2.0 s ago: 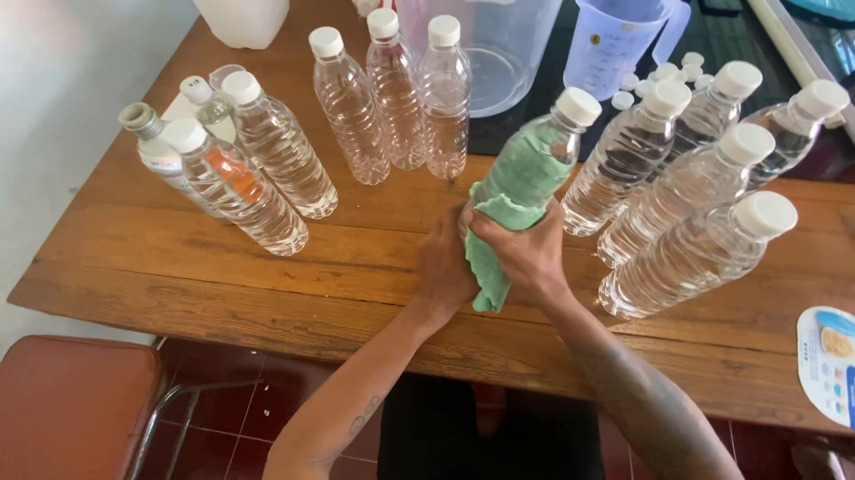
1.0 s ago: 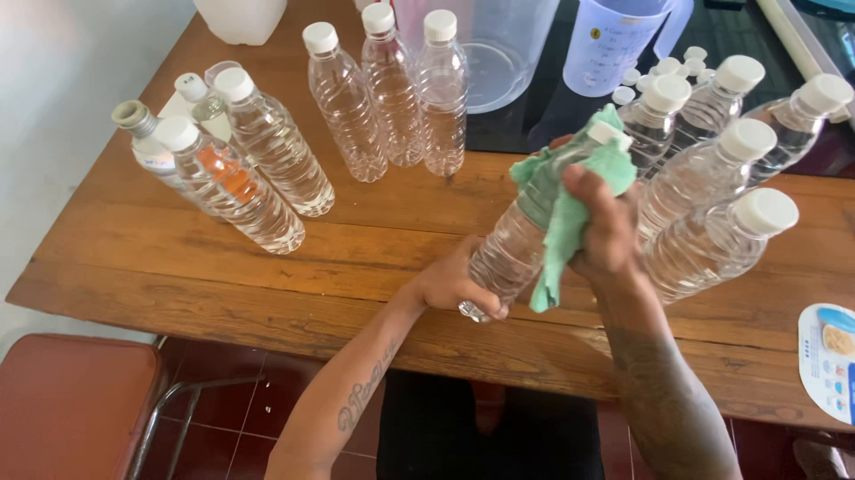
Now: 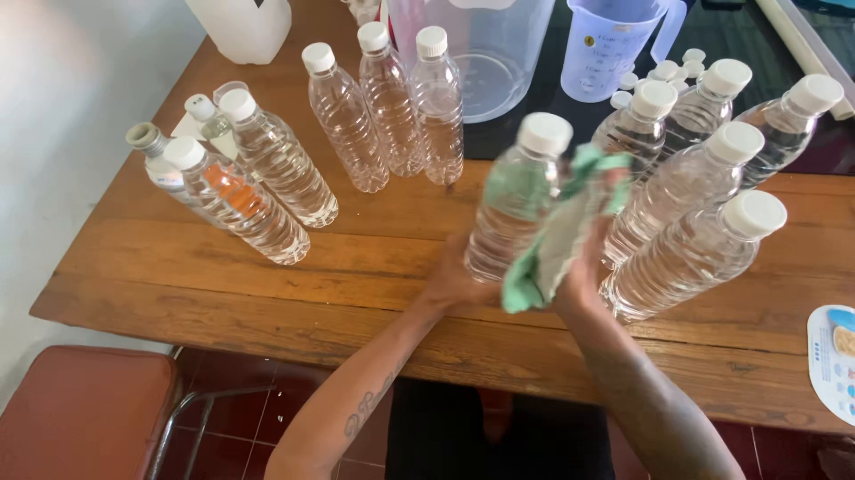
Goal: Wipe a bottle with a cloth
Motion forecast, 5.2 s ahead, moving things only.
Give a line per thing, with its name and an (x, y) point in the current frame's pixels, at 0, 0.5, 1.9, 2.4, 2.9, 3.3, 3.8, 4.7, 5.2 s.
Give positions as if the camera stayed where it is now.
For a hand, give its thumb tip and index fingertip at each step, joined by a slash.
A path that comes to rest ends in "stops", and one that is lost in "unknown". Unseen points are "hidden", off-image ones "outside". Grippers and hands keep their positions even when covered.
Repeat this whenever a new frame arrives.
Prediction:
clear plastic bottle with white cap: (514, 207) (462, 177) (526, 219) (486, 193) (510, 228) (521, 245) (499, 197) (522, 199) (526, 192)
light green cloth: (561, 227) (516, 205) (549, 213) (490, 239) (542, 204) (570, 214) (498, 228) (526, 215) (510, 230)
left hand: (535, 288)/(523, 236) (486, 220)/(499, 215) (504, 327)/(517, 290) (493, 277)/(503, 245) (482, 315)/(518, 270) (474, 322)/(519, 304) (499, 287)/(500, 240) (504, 260)/(468, 228) (514, 278)/(473, 218)
right hand: (593, 195)/(570, 146) (484, 271)/(485, 188) (518, 215)/(599, 122) (497, 278)/(517, 161) (492, 236)/(515, 166) (635, 215)/(528, 150) (446, 242)/(469, 212) (504, 234)/(552, 190) (470, 230)/(524, 198)

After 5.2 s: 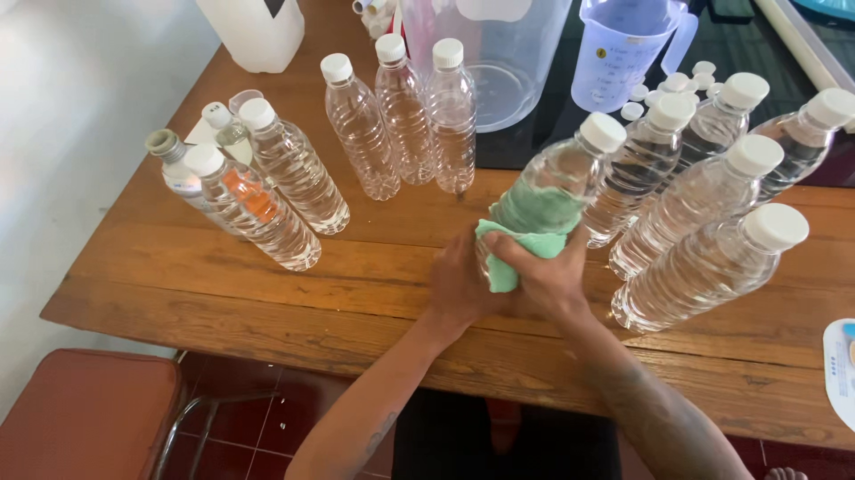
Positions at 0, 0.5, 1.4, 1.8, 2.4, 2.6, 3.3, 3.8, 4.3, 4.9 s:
clear plastic bottle with white cap: (541, 203) (548, 264) (510, 211) (543, 212) (508, 220) (519, 215) (535, 225) (502, 205) (534, 219) (517, 216)
light green cloth: (525, 240) (605, 239) (501, 253) (547, 237) (496, 259) (509, 256) (545, 244) (499, 252) (536, 251) (504, 255)
left hand: (528, 288)/(487, 228) (503, 352)/(522, 338) (516, 275)/(497, 242) (529, 272)/(494, 237) (491, 244)/(479, 242) (508, 259)/(488, 234) (537, 298)/(525, 257) (534, 295)/(515, 260) (530, 287)/(497, 251) (534, 275)/(498, 258)
right hand: (485, 240)/(539, 209) (609, 254)/(590, 183) (455, 252)/(486, 229) (498, 225)/(548, 183) (461, 265)/(490, 218) (465, 256)/(503, 221) (490, 251)/(519, 190) (465, 262)/(496, 217) (485, 247)/(533, 198) (466, 263)/(499, 214)

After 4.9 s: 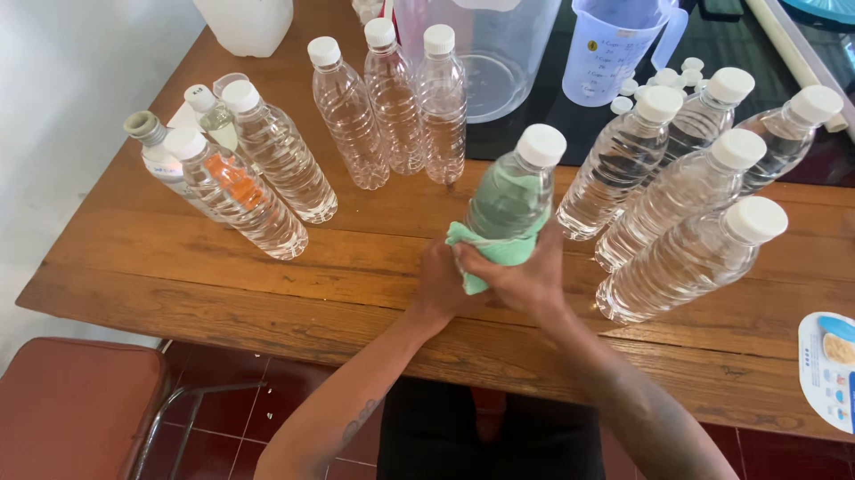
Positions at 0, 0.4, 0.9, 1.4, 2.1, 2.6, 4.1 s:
clear plastic bottle with white cap: (508, 207) (509, 200) (538, 241) (498, 199) (516, 225) (533, 256) (552, 218)
light green cloth: (494, 245) (494, 247) (583, 228) (490, 242) (528, 225) (586, 220) (587, 216)
left hand: (523, 266)/(488, 248) (507, 257)/(488, 253) (527, 320)/(535, 276) (522, 296)/(524, 253) (477, 303)/(518, 301) (469, 318)/(525, 331) (512, 261)/(481, 227)
right hand: (456, 252)/(489, 204) (454, 242)/(501, 201) (553, 224)/(598, 119) (457, 258)/(501, 192) (492, 242)/(506, 171) (599, 224)/(578, 128) (578, 184)/(649, 123)

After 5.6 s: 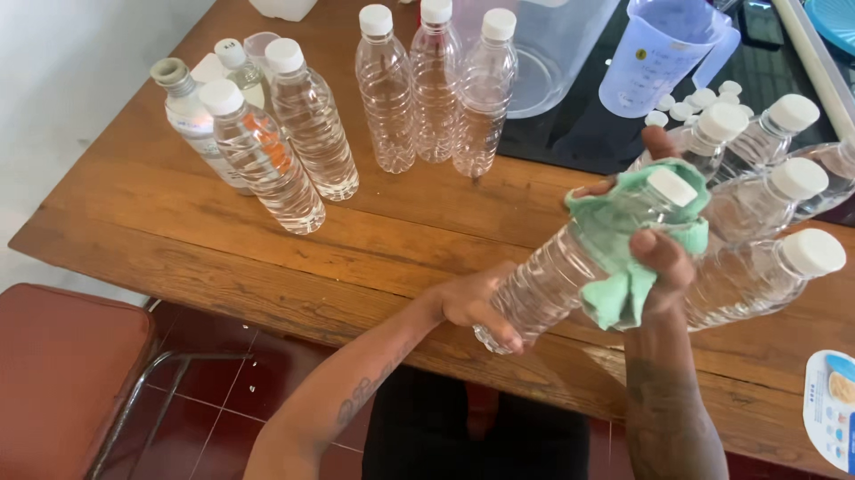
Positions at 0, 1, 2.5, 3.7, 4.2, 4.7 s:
clear plastic bottle with white cap: (577, 263) (563, 209) (550, 208) (567, 218) (559, 222) (560, 226)
light green cloth: (631, 247) (552, 248) (529, 251) (545, 260) (561, 254) (559, 255)
left hand: (518, 340)/(558, 317) (554, 307)/(550, 258) (506, 240)/(506, 231) (542, 285)/(512, 236) (527, 335)/(540, 289) (535, 317)/(550, 230)
right hand: (635, 235)/(647, 130) (503, 231)/(550, 191) (492, 240)/(537, 204) (510, 229)/(670, 183) (522, 240)/(575, 192) (532, 260)/(561, 159)

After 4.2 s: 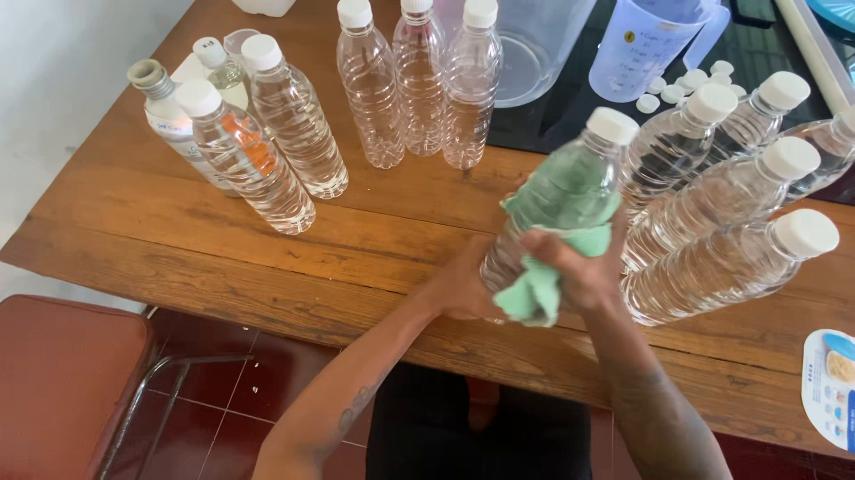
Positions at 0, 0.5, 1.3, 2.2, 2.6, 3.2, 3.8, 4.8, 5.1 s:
clear plastic bottle with white cap: (552, 211) (553, 214) (562, 184) (496, 193) (493, 198) (507, 186) (496, 199) (523, 218) (511, 210)
light green cloth: (554, 243) (552, 244) (562, 249) (536, 229) (535, 225) (527, 242) (530, 230) (563, 250) (550, 261)
left hand: (523, 326)/(535, 279) (530, 307)/(543, 219) (606, 206)/(582, 146) (544, 210)/(491, 135) (549, 199)/(503, 142) (548, 197)/(528, 144) (546, 198)/(493, 145) (557, 202)/(552, 184) (524, 192)/(541, 146)
right hand: (515, 230)/(567, 180) (525, 250)/(553, 146) (543, 219)/(600, 137) (541, 158)/(502, 186) (548, 181)/(520, 211) (549, 206)/(531, 231) (540, 185)/(524, 222) (539, 186)/(519, 164) (530, 188)/(498, 180)

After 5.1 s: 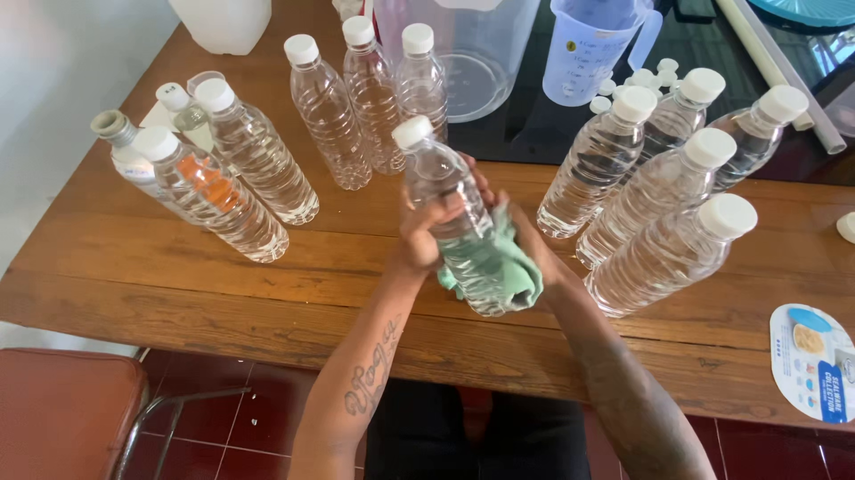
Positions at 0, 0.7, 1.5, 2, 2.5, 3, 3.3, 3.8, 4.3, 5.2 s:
clear plastic bottle with white cap: (457, 220) (453, 216) (474, 210) (499, 222) (489, 225) (487, 225) (484, 219) (494, 227) (492, 223) (491, 216)
light green cloth: (505, 264) (486, 252) (481, 251) (517, 248) (500, 263) (488, 203) (489, 244) (529, 242) (503, 214) (520, 214)
left hand: (465, 202)/(479, 157) (488, 210)/(448, 169) (504, 207)/(482, 166) (508, 235)/(482, 185) (485, 222)/(473, 183) (475, 203)/(463, 204) (462, 201)/(455, 208) (518, 231)/(464, 197) (496, 202)/(506, 210) (514, 229)/(518, 207)
right hand: (477, 197)/(450, 192) (486, 183)/(450, 216) (502, 217)/(491, 160) (494, 245)/(530, 167) (533, 202)/(506, 183) (450, 196)/(483, 124) (497, 210)/(503, 201) (544, 188)/(511, 219) (478, 182)/(500, 114) (458, 268)/(485, 133)

